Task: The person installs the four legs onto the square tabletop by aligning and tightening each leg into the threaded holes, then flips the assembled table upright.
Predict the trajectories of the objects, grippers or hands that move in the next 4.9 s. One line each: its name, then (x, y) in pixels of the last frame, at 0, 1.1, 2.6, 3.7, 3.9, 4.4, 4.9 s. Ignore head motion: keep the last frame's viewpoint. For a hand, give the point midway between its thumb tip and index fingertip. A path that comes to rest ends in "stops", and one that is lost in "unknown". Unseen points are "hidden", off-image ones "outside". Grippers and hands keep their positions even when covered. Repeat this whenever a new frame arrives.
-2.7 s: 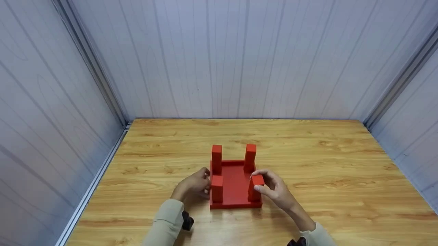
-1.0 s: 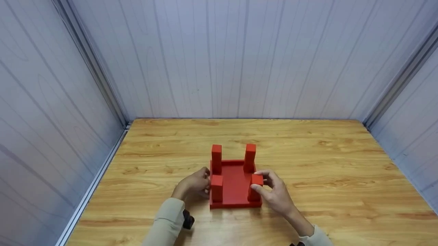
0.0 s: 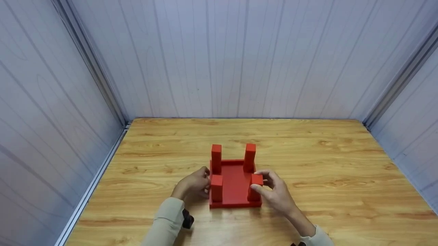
red square table leg: (255, 188) (255, 188) (258, 198) (256, 207) (255, 205) (253, 196) hidden
red square tabletop with attached legs: (235, 183) (234, 183) (238, 171) (242, 169) (242, 165) (246, 155) (241, 156)
left hand: (209, 179) (211, 175) (213, 159) (217, 155) (214, 155) (205, 151) (198, 148)
right hand: (251, 179) (260, 170) (270, 164) (264, 167) (264, 166) (267, 161) (264, 162)

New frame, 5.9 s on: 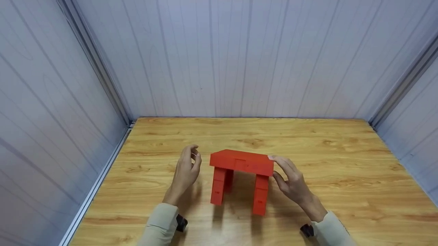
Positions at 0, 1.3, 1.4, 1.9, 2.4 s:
red square tabletop with attached legs: (242, 161) (243, 164) (243, 164) (246, 167) (245, 170)
right hand: (269, 165) (267, 168) (267, 169) (269, 172) (269, 174)

